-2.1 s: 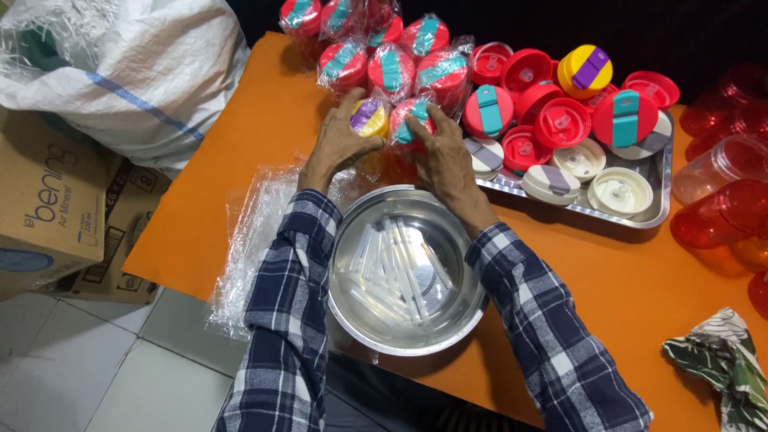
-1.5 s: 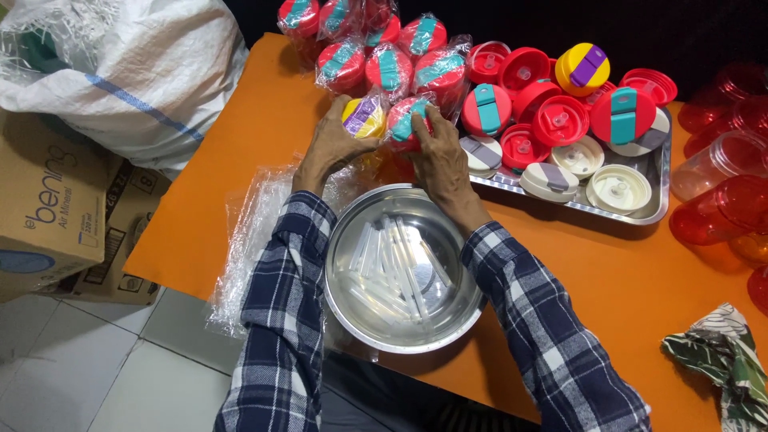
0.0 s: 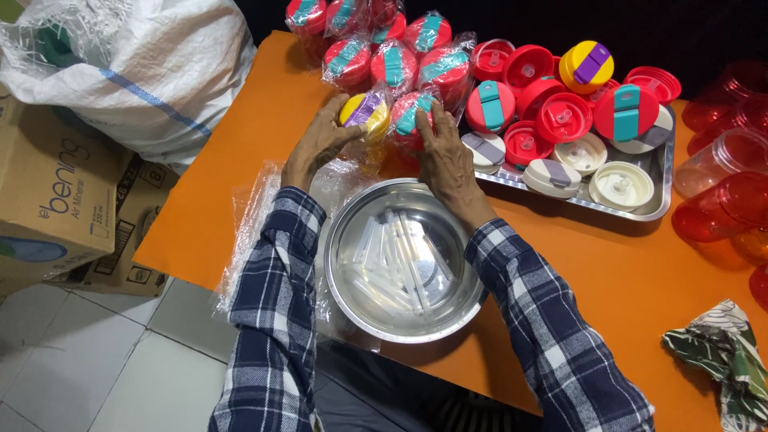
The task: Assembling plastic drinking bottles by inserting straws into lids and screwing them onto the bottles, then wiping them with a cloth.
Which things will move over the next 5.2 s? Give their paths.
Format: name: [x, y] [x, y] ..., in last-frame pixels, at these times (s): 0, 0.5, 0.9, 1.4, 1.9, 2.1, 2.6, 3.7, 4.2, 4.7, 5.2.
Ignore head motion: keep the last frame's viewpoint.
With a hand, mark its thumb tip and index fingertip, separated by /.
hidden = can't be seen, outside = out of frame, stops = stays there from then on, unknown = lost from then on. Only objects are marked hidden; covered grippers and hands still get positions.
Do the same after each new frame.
left hand: [369, 138]/[348, 102] [367, 120]/[349, 94] [344, 119]/[336, 99] [501, 195]/[484, 206] [588, 285]/[578, 277] [572, 278]/[561, 250] [560, 256]/[551, 252] [655, 292]/[662, 248] outside outside outside
right hand: [415, 153]/[420, 111] [422, 155]/[423, 108] [442, 161]/[448, 113] [515, 198]/[531, 223] [587, 237]/[587, 274] [600, 235]/[594, 269] [591, 239]/[583, 249] [678, 253]/[694, 239] outside outside outside

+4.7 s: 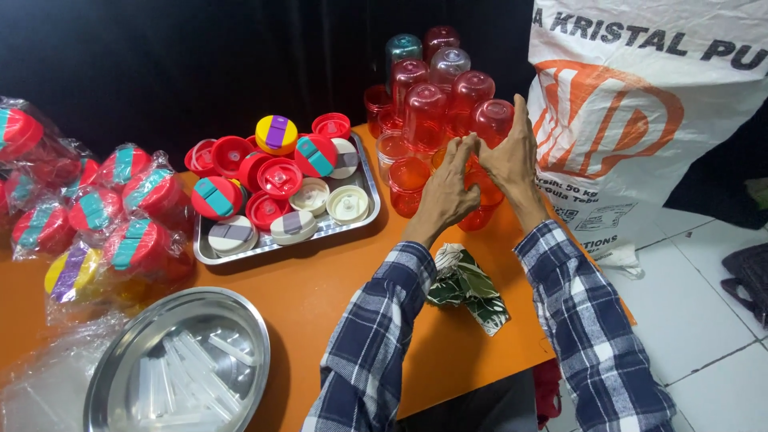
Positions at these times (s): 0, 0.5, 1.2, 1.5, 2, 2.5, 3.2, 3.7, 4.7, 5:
translucent red bottle: [491, 125] [504, 117] [368, 254] [350, 284] [342, 285] [345, 282] [333, 292] [345, 289] [331, 306] [330, 300]
green and white patterned cloth: [467, 286] [467, 286] [467, 286] [467, 286] [459, 276] [430, 284] [340, 301] [348, 293] [335, 343] [336, 309]
left hand: [475, 191]/[479, 134] [478, 193]/[478, 132] [375, 283]/[319, 249] [369, 300]/[313, 267] [359, 301]/[311, 270] [360, 307]/[319, 269] [299, 293]/[304, 281] [301, 291]/[314, 272] [295, 295]/[305, 283] [287, 291]/[310, 279]
right hand: [472, 143]/[516, 95] [474, 127]/[526, 85] [380, 237]/[376, 224] [358, 252]/[340, 258] [412, 289]/[429, 262] [431, 306]/[424, 291] [340, 331]/[333, 314] [366, 318]/[354, 322] [286, 384]/[290, 337] [319, 354]/[317, 313]

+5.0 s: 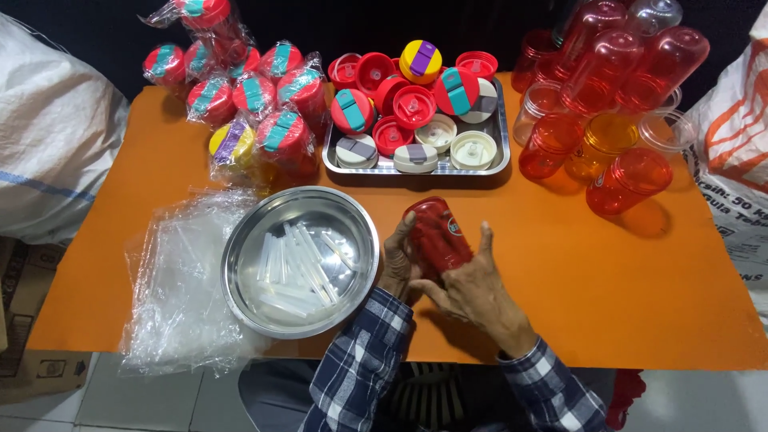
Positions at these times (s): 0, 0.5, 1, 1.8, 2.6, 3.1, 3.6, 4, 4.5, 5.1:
green and white patterned cloth: [434, 250] [430, 269] [424, 295] [430, 297] [429, 249] [444, 221] [455, 196] [449, 204] [455, 206] [467, 201]
left hand: [415, 213]/[435, 209] [408, 212]/[429, 209] [421, 217]/[436, 216] [437, 221]/[447, 214] [432, 224]/[444, 209] [414, 212]/[435, 208] [422, 215]/[443, 211] [434, 217]/[443, 210] stops
right hand: [417, 282]/[425, 244] [405, 288]/[417, 238] [437, 294]/[432, 224] [408, 268]/[415, 248] [424, 258]/[407, 241] [444, 250]/[439, 217] [469, 207]/[457, 192] [456, 230]/[450, 206] [465, 232]/[458, 206] [475, 231]/[471, 205]

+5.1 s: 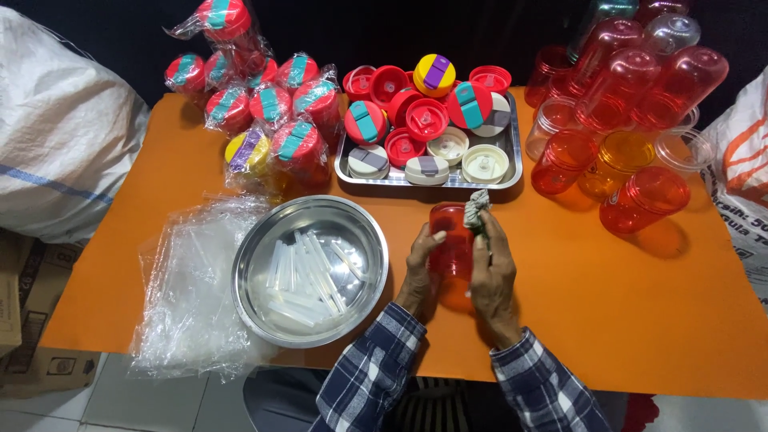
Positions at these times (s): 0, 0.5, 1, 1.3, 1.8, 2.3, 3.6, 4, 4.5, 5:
translucent red bottle: [450, 240] [440, 239] [445, 240] [464, 256] [449, 242] [453, 243] [465, 243] [497, 225] [518, 221] [512, 219]
green and white patterned cloth: [476, 210] [455, 224] [462, 221] [475, 203] [480, 213] [481, 262] [549, 269] stops
left hand: [443, 230]/[450, 218] [442, 229]/[440, 219] [437, 232]/[447, 220] [466, 251]/[474, 236] [429, 231]/[447, 220] [435, 227]/[448, 226] [437, 222]/[461, 222] [452, 227]/[472, 236] [478, 251]/[473, 234] [474, 248]/[466, 236]
right hand: [484, 240]/[480, 214] [464, 250]/[459, 229] [466, 250]/[464, 227] [493, 224]/[483, 204] [478, 235]/[471, 215] [483, 271]/[473, 254] [462, 284]/[509, 228] [471, 241]/[533, 196] [489, 228]/[552, 191] [479, 233]/[552, 187]

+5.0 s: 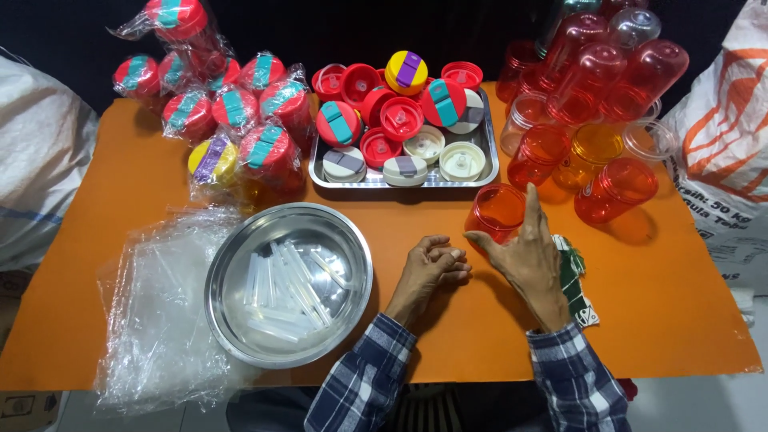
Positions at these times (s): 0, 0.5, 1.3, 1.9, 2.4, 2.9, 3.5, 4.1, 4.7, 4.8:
green and white patterned cloth: [571, 278] [571, 278] [571, 278] [571, 278] [571, 278] [571, 278] [536, 277] [436, 271] [448, 278] [451, 278]
red lid with teal flip tab: [443, 103] [443, 103] [437, 97] [432, 96] [436, 143] [451, 266] [438, 278] [431, 291] [428, 273] [430, 279]
left hand: [457, 250]/[447, 238] [439, 190]/[432, 184] [447, 146]/[434, 110] [399, 118]/[404, 90] [455, 180]/[400, 109] [481, 298]/[430, 230] [457, 305]/[413, 246] [446, 304]/[432, 257] [415, 254]/[440, 248] [422, 261]/[443, 252]
right hand: [462, 235]/[530, 185] [465, 174]/[482, 145] [443, 125]/[430, 78] [422, 125]/[432, 58] [462, 123]/[439, 121] [498, 226]/[434, 250] [520, 294]/[513, 274] [439, 296]/[439, 274] [437, 299]/[458, 287] [435, 282]/[445, 282]

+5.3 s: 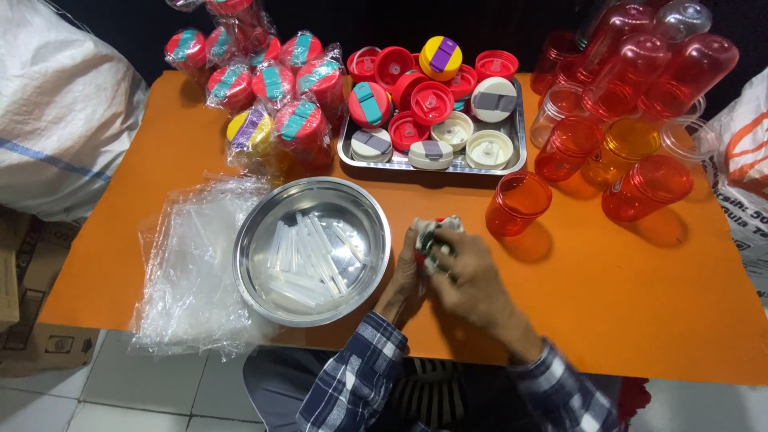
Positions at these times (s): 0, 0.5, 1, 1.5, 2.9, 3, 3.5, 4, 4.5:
green and white patterned cloth: [436, 238] [484, 219] [415, 258] [458, 237] [497, 214] [473, 233] [450, 248] [444, 235] [432, 241]
left hand: [414, 219]/[449, 223] [408, 222]/[436, 227] [410, 222]/[446, 225] [400, 222]/[435, 226] [426, 232]/[446, 226] [429, 238]/[446, 226] [449, 264]/[447, 225] [422, 228]/[433, 225] [392, 221]/[430, 208]
right hand: [433, 268]/[426, 252] [497, 232]/[479, 244] [431, 301]/[427, 249] [424, 284]/[437, 273] [494, 239]/[501, 217] [476, 246]/[504, 218] [459, 250]/[448, 232] [447, 255]/[448, 234] [420, 268]/[431, 238]

